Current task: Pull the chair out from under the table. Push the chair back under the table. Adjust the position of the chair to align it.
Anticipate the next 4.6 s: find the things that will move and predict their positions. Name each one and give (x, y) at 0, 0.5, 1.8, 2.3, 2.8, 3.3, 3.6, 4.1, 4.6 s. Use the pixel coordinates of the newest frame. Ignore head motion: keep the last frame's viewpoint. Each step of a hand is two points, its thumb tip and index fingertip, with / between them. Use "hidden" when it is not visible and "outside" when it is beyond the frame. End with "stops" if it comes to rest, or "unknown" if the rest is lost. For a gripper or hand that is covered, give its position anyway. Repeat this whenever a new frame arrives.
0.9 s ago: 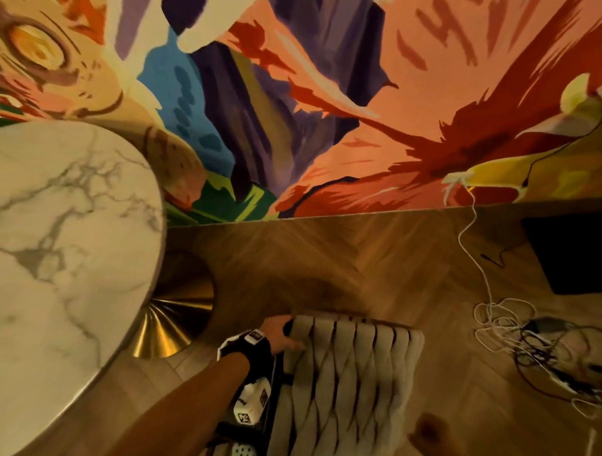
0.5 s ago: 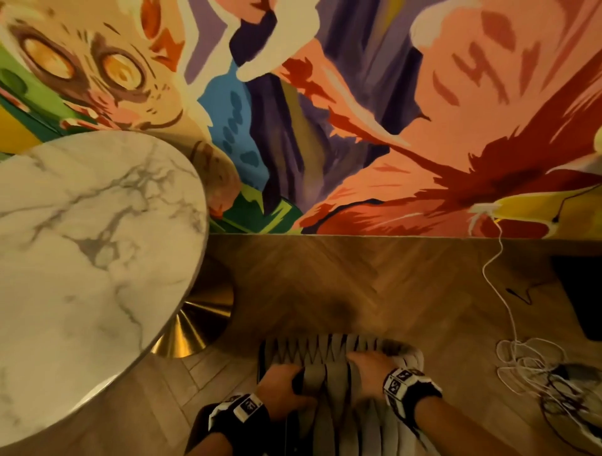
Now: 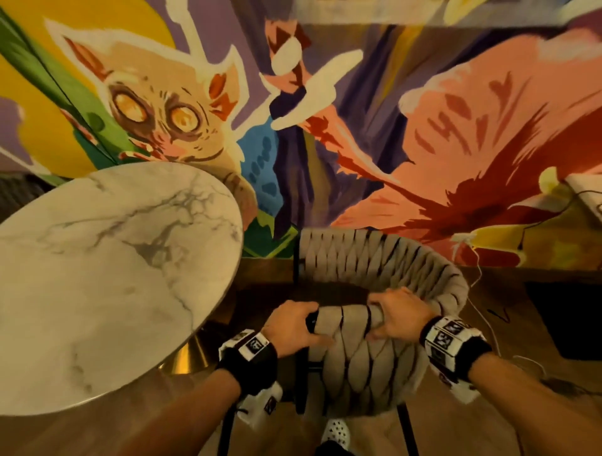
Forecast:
gray woven-back chair: (353, 315) (334, 340) (333, 376) (314, 320) (306, 280) (300, 276) (301, 276) (298, 272) (300, 271)
left hand: (335, 340)/(322, 325) (285, 447)/(274, 426) outside outside (182, 428)/(188, 436) (225, 365)/(227, 370) (265, 344)/(271, 351) (241, 347)/(244, 350) (266, 353)/(266, 333)
right hand: (365, 338)/(368, 313) (330, 443)/(336, 418) outside (386, 381)/(377, 382) (367, 317)/(364, 324) (369, 353)/(369, 356) (363, 388)/(358, 395) (345, 378)/(342, 385) (380, 283)/(380, 284)

